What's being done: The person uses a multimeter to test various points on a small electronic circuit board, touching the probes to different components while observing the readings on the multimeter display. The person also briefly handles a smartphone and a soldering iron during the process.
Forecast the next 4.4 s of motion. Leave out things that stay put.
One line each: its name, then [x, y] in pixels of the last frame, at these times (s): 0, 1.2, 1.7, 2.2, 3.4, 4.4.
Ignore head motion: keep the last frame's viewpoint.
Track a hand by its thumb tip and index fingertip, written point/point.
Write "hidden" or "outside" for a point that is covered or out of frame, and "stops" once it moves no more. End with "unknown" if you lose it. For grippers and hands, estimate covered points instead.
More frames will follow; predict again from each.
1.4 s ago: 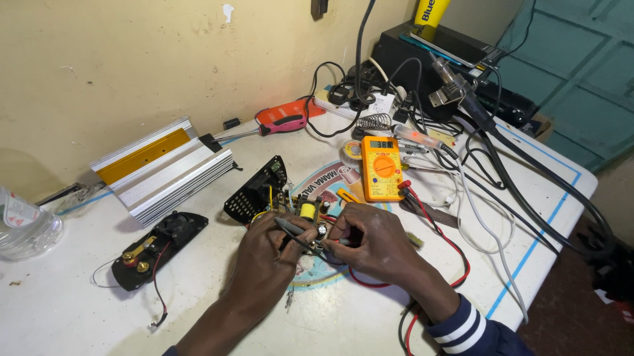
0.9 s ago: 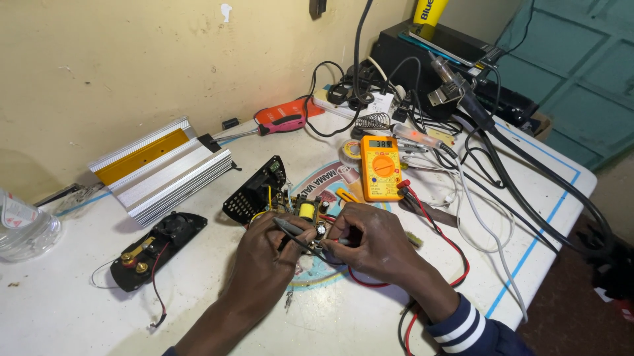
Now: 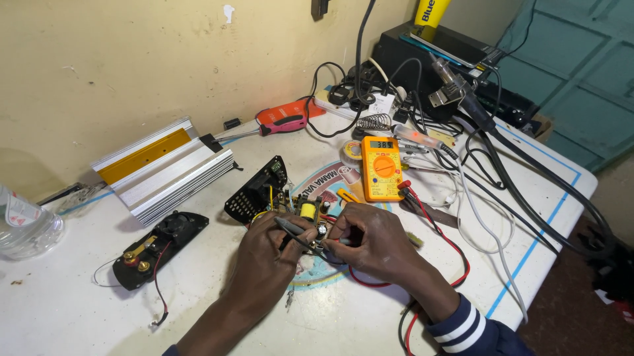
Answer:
right hand: [328, 243]/[340, 245] [325, 249]/[337, 244] [327, 252]/[339, 243] [337, 241]/[335, 236] stops

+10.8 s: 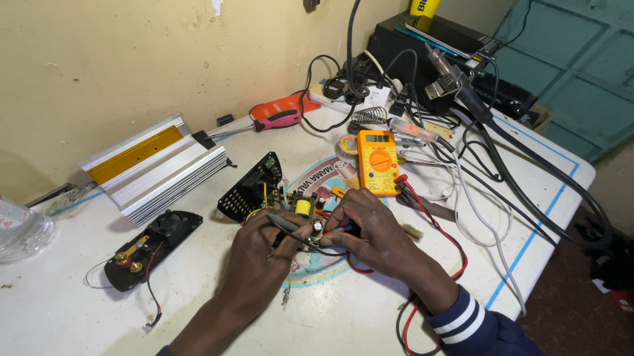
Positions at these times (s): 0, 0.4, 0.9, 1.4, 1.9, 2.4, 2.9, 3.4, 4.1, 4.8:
grey test probe with black lead: [284, 223] [284, 223] [285, 224] [285, 223] [285, 224] [269, 229] [273, 240] [273, 235] [273, 235] hidden
red and grey test probe with red lead: [339, 230] [337, 231] [340, 230] [340, 228] [340, 229] [354, 217] [341, 261] [348, 252] [339, 249] [337, 227]
left hand: [303, 230]/[310, 229] [303, 230]/[309, 227] [303, 231]/[311, 228] [306, 230]/[310, 228] [305, 231]/[312, 228] [293, 224]/[298, 217] [291, 227]/[297, 218] [291, 223]/[296, 218] [289, 221]/[298, 217] [301, 223]/[303, 220]
right hand: [322, 239]/[330, 234] [322, 239]/[331, 233] [322, 239]/[330, 234] [323, 236]/[332, 233] [324, 238]/[332, 234] [334, 221]/[346, 215] [312, 251]/[320, 242] [323, 235]/[327, 239] [316, 234]/[317, 233] [340, 229]/[324, 222]

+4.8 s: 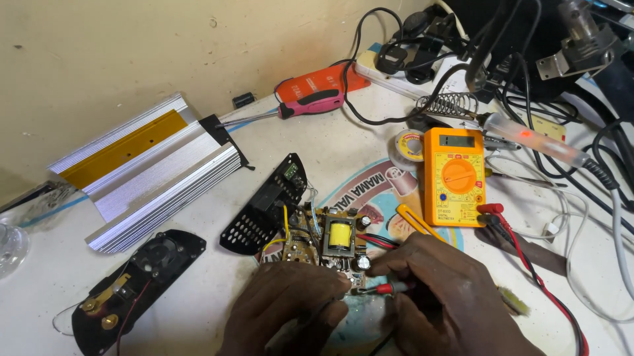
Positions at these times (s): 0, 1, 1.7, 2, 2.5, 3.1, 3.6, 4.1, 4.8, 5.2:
red and grey test probe with red lead: [393, 288] [474, 279] [485, 289] [568, 234] [503, 200] [496, 194] [493, 202] [489, 201] [501, 204] [511, 202]
left hand: [342, 303]/[344, 288] [355, 305]/[353, 290] [356, 302]/[351, 288] [354, 307]/[352, 289] [349, 319]/[352, 299] [351, 312]/[352, 294] [351, 325]/[354, 303] [351, 322]/[355, 300] [348, 320]/[353, 298] [346, 318]/[351, 297]
right hand: [397, 292]/[372, 275] [419, 262]/[415, 266] [435, 267]/[432, 260] [537, 191]/[530, 180] [488, 204]/[464, 174] [478, 190]/[457, 176] [493, 215]/[451, 186] [494, 220]/[451, 191] [458, 190]/[470, 180] [473, 186]/[466, 177]

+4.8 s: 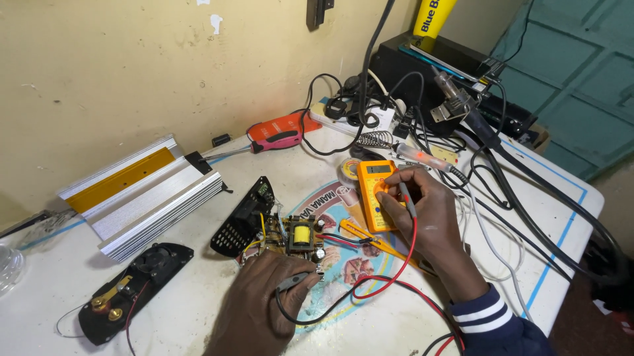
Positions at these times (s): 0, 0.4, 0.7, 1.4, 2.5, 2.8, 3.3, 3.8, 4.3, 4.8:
red and grey test probe with red lead: [407, 200] [413, 198] [415, 198] [420, 195] [374, 265] [375, 263] [376, 257] [379, 257] [379, 256] [434, 243]
right hand: [380, 193]/[387, 186] [389, 189]/[385, 184] [394, 191]/[388, 182] [394, 185]/[383, 170] [351, 264]/[344, 267] [353, 261]/[346, 263] [351, 256]/[349, 266] [351, 257]/[351, 267] [353, 256]/[352, 265] [409, 218]/[396, 208]

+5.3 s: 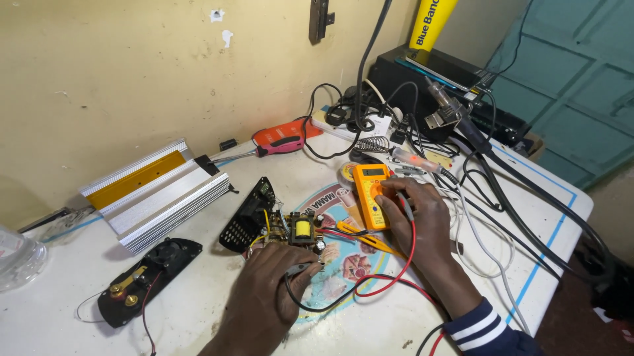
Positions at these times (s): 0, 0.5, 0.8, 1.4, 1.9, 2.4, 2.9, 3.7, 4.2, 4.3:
grey test probe with black lead: [299, 268] [297, 268] [295, 267] [296, 267] [294, 268] [294, 271] [293, 269] [286, 264] [261, 243] [260, 241]
red and grey test probe with red lead: [404, 205] [402, 205] [404, 208] [375, 253] [372, 254] [372, 255] [370, 256] [369, 263] [392, 199] [390, 203]
left hand: [316, 268]/[317, 259] [314, 268]/[316, 259] [313, 267]/[315, 258] [308, 263]/[315, 258] [308, 262]/[317, 257] [310, 263]/[315, 257] [312, 263]/[315, 260] [306, 263]/[309, 261] [283, 251]/[288, 258] [283, 250]/[286, 259]
right hand: [380, 197]/[383, 185] [381, 199]/[381, 186] [389, 191]/[384, 182] [353, 252]/[350, 254] [347, 252]/[343, 259] [347, 253]/[344, 260] [346, 256]/[344, 260] [345, 262]/[342, 269] [390, 199]/[372, 179] [389, 205]/[369, 181]

